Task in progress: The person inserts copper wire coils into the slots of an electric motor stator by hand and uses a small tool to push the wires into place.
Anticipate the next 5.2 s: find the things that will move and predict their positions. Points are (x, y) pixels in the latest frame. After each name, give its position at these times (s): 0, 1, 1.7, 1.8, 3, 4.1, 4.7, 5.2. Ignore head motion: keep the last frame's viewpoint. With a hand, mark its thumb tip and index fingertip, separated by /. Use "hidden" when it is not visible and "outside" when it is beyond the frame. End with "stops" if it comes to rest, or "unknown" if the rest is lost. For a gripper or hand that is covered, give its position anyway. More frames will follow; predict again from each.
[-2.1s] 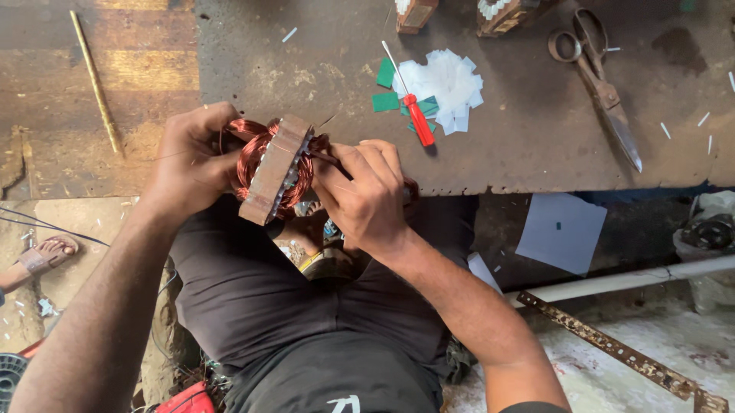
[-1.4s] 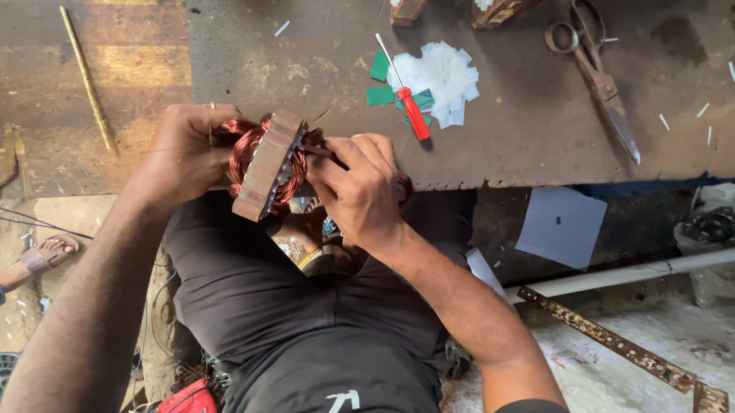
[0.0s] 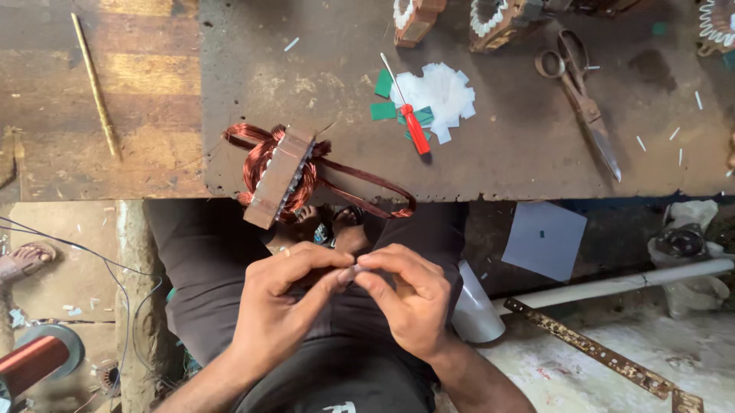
motor stator with copper wire coils: (279, 177) (281, 177) (283, 177) (283, 177) (285, 175) (309, 173) (303, 174) (299, 174)
left hand: (348, 274)/(348, 256) (226, 167)/(217, 121) (270, 155)/(266, 148) (270, 155)/(263, 149) (238, 149)/(230, 112) (276, 160)/(289, 146) (271, 178)/(287, 162) (268, 178)/(288, 160)
right hand: (361, 276)/(364, 262) (320, 186)/(322, 176) (325, 185)/(323, 172) (327, 185)/(325, 171) (308, 237)/(315, 202) (342, 191)/(355, 163) (345, 198)/(337, 177) (342, 195)/(333, 179)

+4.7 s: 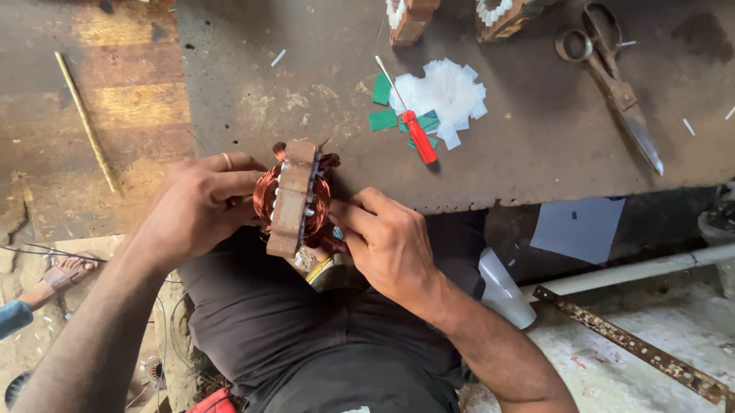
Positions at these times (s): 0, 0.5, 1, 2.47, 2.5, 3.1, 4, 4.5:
small white insulation paper strip: hidden hidden hidden (443, 189) (444, 197) (350, 298) (316, 219) (316, 220)
left hand: (263, 203)/(277, 185) (260, 203)/(278, 183) (270, 198)/(274, 179) (183, 216)/(179, 199) (172, 235)/(169, 223) (346, 306)/(348, 287) (200, 210)/(194, 205) (239, 166)/(235, 157)
right hand: (339, 220)/(327, 200) (336, 217)/(323, 203) (331, 210)/(331, 201) (437, 217)/(448, 193) (442, 218)/(449, 200) (363, 303)/(366, 291) (331, 230)/(336, 223) (330, 228)/(334, 219)

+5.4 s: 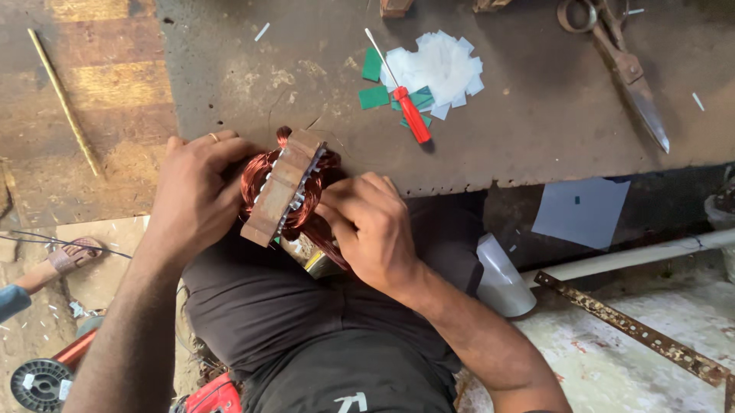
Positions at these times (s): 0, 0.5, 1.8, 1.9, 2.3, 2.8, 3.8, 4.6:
motor stator with copper wire coils: (283, 188) (279, 186) (254, 150) (258, 150) (250, 197) (261, 185) (246, 172) (246, 172)
left hand: (268, 167)/(264, 156) (264, 165)/(262, 158) (241, 97)/(211, 60) (247, 106)/(216, 67) (135, 159)/(168, 122) (263, 159)/(286, 119) (499, 164)/(464, 156) (415, 80)/(406, 83)
right hand: (322, 209)/(323, 200) (319, 235)/(301, 212) (439, 283)/(425, 269) (440, 277)/(428, 262) (474, 232)/(479, 221) (461, 220)/(464, 210) (359, 215)/(347, 191) (375, 159)/(370, 152)

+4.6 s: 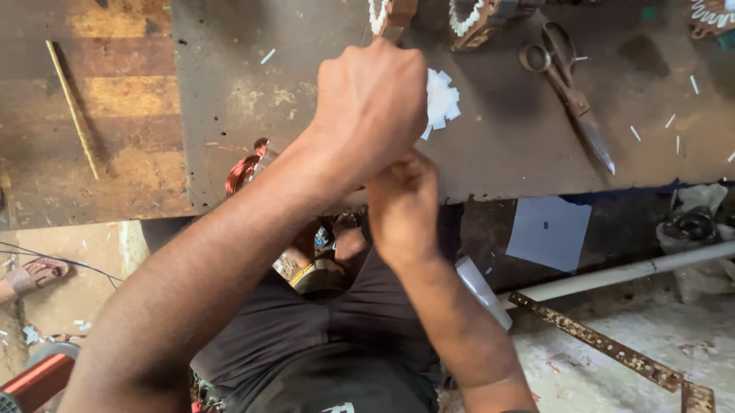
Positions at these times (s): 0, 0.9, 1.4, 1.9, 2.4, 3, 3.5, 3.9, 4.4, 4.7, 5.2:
motor stator with copper wire coils: (255, 170) (259, 182) (261, 188) (272, 188) stops
left hand: (404, 97)/(396, 100) (313, 207)/(315, 170) (214, 157)/(224, 152) (258, 188)/(269, 165) (257, 180)/(266, 159) (256, 190)/(268, 170) (256, 183)/(263, 167) (252, 181)/(259, 163) (218, 173)/(230, 159) (249, 174)/(246, 152) (249, 182)/(251, 150)
right hand: (368, 163)/(364, 158) (369, 177)/(368, 154) (305, 212)/(293, 206) (309, 210)/(301, 197) (304, 197)/(303, 190) (296, 207)/(301, 184) (295, 201)/(306, 185) (299, 200)/(307, 188) (304, 194)/(305, 185) (302, 197)/(300, 181) (326, 207)/(314, 183)

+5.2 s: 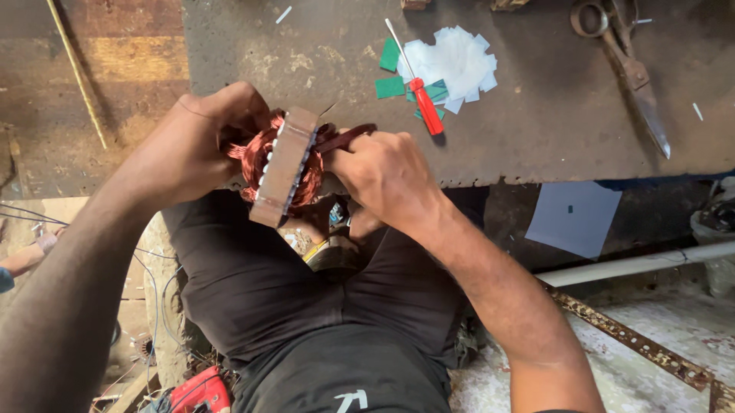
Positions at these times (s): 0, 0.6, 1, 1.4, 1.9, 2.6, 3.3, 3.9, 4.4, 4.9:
motor stator with copper wire coils: (284, 166) (276, 159) (275, 165) (278, 166) (296, 161) (286, 149) (291, 146) (295, 149) (289, 151) (289, 153)
left hand: (264, 161)/(267, 124) (259, 155)/(273, 115) (270, 178)/(260, 130) (263, 166)/(265, 127) (261, 168)/(269, 146) (252, 152)/(270, 116) (264, 156)/(288, 128) (271, 161)/(297, 134) (275, 159)/(293, 139) (268, 155)/(277, 139)
right hand: (346, 189)/(334, 164) (324, 184)/(325, 179) (320, 155)/(337, 150) (322, 159)/(337, 169) (308, 171)/(293, 162) (358, 174)/(373, 154) (376, 172)/(378, 155) (335, 167)/(331, 150) (336, 169)/(330, 154) (333, 157)/(331, 140)

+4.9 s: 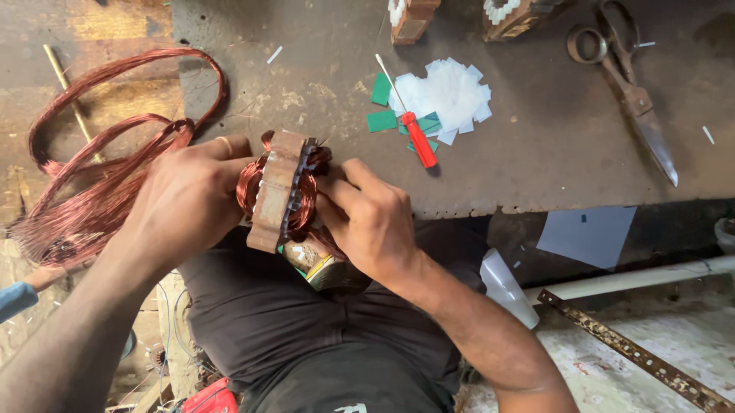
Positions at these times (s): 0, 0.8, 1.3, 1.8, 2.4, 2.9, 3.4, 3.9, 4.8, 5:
motor stator with copper wire coils: (277, 192) (275, 186) (282, 183) (283, 180) (249, 184) (264, 196) (268, 191) (264, 195) (278, 199) (279, 199)
left hand: (257, 193)/(266, 178) (267, 183)/(276, 157) (272, 177)/(283, 140) (268, 181)/(288, 144) (262, 169)/(249, 130) (270, 180)/(287, 130) (284, 181)/(288, 134) (284, 177)/(287, 135) (295, 176)/(297, 136) (278, 187)/(284, 132)
right hand: (319, 195)/(317, 179) (318, 194)/(320, 184) (333, 201)/(329, 196) (354, 237)/(318, 192) (290, 207)/(243, 180) (375, 214)/(369, 193) (419, 209)/(404, 193) (403, 191)/(382, 162) (328, 224)/(317, 206) (336, 221)/(322, 208)

